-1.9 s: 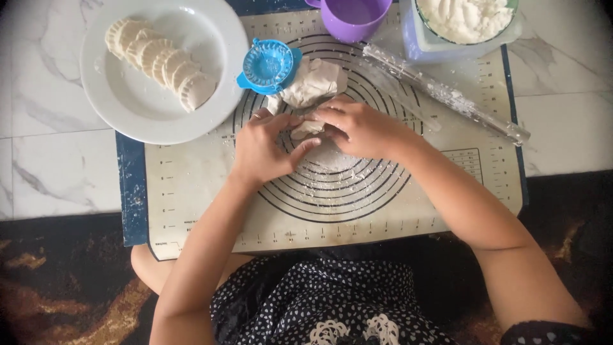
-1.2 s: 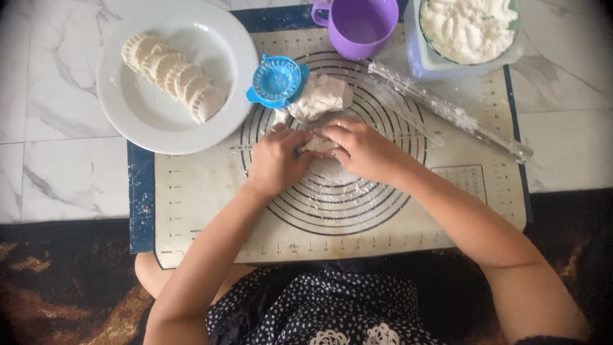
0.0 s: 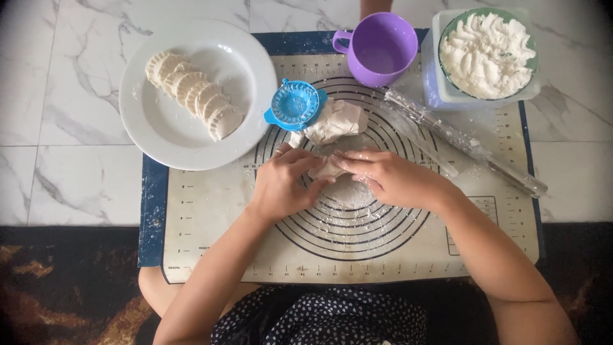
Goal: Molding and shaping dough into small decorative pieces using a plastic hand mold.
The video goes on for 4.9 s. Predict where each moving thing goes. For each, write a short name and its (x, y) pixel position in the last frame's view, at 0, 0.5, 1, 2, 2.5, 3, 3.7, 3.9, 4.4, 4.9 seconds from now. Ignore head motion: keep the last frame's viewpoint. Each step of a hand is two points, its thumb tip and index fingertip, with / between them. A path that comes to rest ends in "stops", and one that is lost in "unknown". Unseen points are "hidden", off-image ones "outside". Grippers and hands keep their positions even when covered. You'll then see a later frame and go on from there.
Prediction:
small piece of white dough: (329, 169) (333, 167) (329, 159) (335, 175) (334, 169) (335, 160) (338, 169) (338, 167) (338, 166) (343, 171)
left hand: (325, 179)/(321, 163) (326, 172)/(324, 161) (321, 162)/(319, 161) (333, 181)/(325, 170) (328, 177)/(325, 167) (321, 166)/(323, 161) (333, 180)/(327, 162) (334, 174)/(328, 160) (329, 169)/(325, 170) (326, 171)/(323, 167)
right hand: (365, 176)/(340, 168) (351, 170)/(338, 159) (352, 163)/(332, 151) (348, 179)/(340, 166) (352, 168)/(337, 158) (350, 164)/(339, 153) (356, 172)/(347, 158) (352, 170)/(342, 158) (359, 167)/(339, 159) (361, 183)/(344, 165)

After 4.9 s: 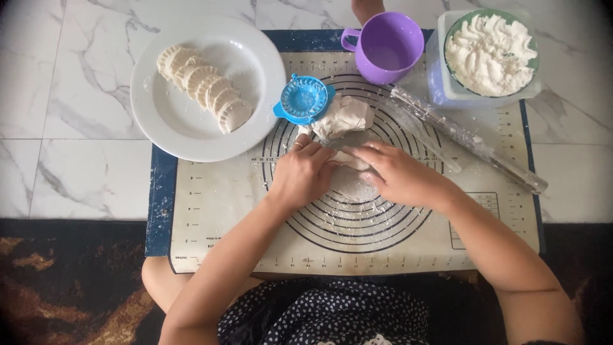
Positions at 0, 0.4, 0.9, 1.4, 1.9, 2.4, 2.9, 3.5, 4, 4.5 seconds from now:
small piece of white dough: (350, 161) (348, 164) (347, 158) (344, 150) (344, 147) (345, 161) (342, 157) (340, 151) (335, 158) (337, 158)
left hand: (333, 161)/(330, 157) (336, 165)/(337, 153) (351, 180)/(333, 147) (338, 154)/(332, 149) (334, 151)/(328, 149) (338, 168)/(333, 155) (337, 164)/(330, 152) (331, 154)/(330, 147) (329, 166)/(327, 150) (331, 160)/(330, 152)
right hand: (367, 172)/(351, 155) (359, 176)/(350, 148) (361, 167)/(347, 146) (359, 155)/(345, 142) (358, 153)/(343, 141) (362, 169)/(353, 157) (354, 168)/(345, 151) (353, 155)/(343, 145) (353, 163)/(344, 146) (355, 159)/(338, 145)

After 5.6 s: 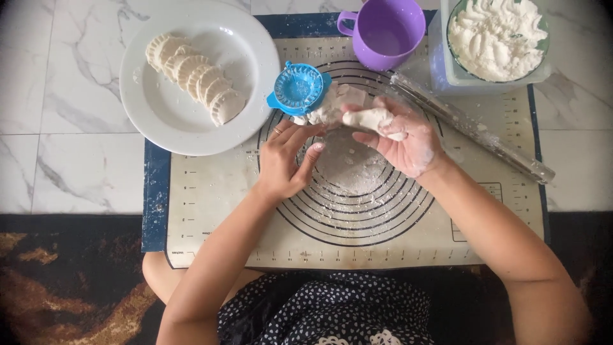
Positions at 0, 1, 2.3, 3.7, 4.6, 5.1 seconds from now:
small piece of white dough: (374, 121) (410, 131) (407, 128) (407, 111) (424, 124) (406, 95)
right hand: (383, 128)/(379, 105) (440, 76)/(424, 128) (435, 73)/(414, 121) (431, 68)/(407, 92) (455, 70)/(441, 119) (424, 67)/(401, 67)

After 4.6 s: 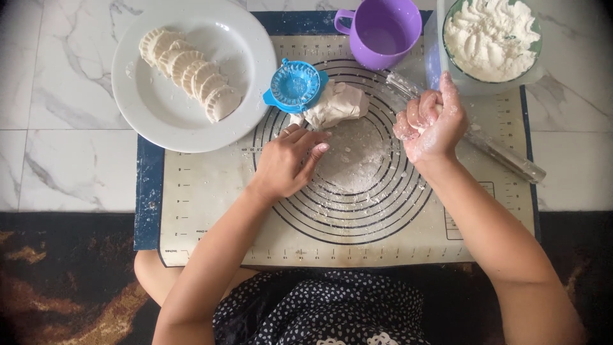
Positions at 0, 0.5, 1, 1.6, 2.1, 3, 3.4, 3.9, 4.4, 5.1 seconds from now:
small piece of white dough: (422, 125) (406, 95) (420, 123) (418, 128) (413, 111) (411, 125) (413, 133) (410, 133) (382, 102) (407, 132)
right hand: (455, 72)/(440, 120) (424, 68)/(401, 68) (441, 66)/(419, 109) (436, 80)/(438, 123) (423, 74)/(408, 101) (432, 69)/(417, 122) (444, 71)/(427, 125) (444, 71)/(427, 124) (396, 85)/(379, 75) (421, 75)/(408, 121)

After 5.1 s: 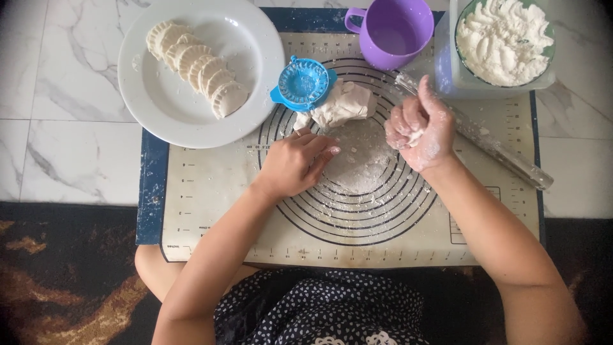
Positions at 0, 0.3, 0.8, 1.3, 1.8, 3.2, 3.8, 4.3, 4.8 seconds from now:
small piece of white dough: (415, 134) (422, 135) (418, 137) (417, 117) (405, 114) (358, 147) (351, 153) stops
left hand: (334, 147)/(333, 144) (333, 147)/(333, 146) (333, 148)/(333, 146) (333, 148)/(332, 147) (333, 149)/(330, 148) (330, 147)/(331, 139) (342, 167)/(338, 144) (341, 164)/(339, 142) (341, 168)/(340, 134)
right hand: (431, 77)/(416, 124) (445, 73)/(436, 128) (441, 78)/(435, 129) (425, 80)/(416, 112) (434, 75)/(393, 95) (380, 161)/(352, 132) (368, 159)/(352, 144) (371, 158)/(362, 139) (367, 162)/(357, 132)

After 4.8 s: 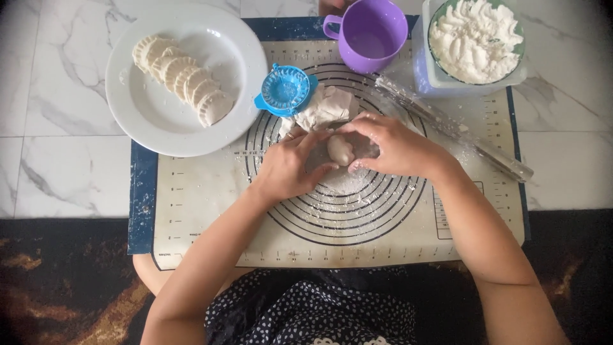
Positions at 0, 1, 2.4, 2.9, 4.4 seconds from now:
left hand: (331, 167)/(328, 134) (331, 172)/(322, 126) (328, 159)/(326, 140) stops
right hand: (357, 160)/(345, 132) (347, 156)/(335, 134) (333, 155)/(333, 134) (341, 152)/(334, 141) (346, 144)/(337, 141)

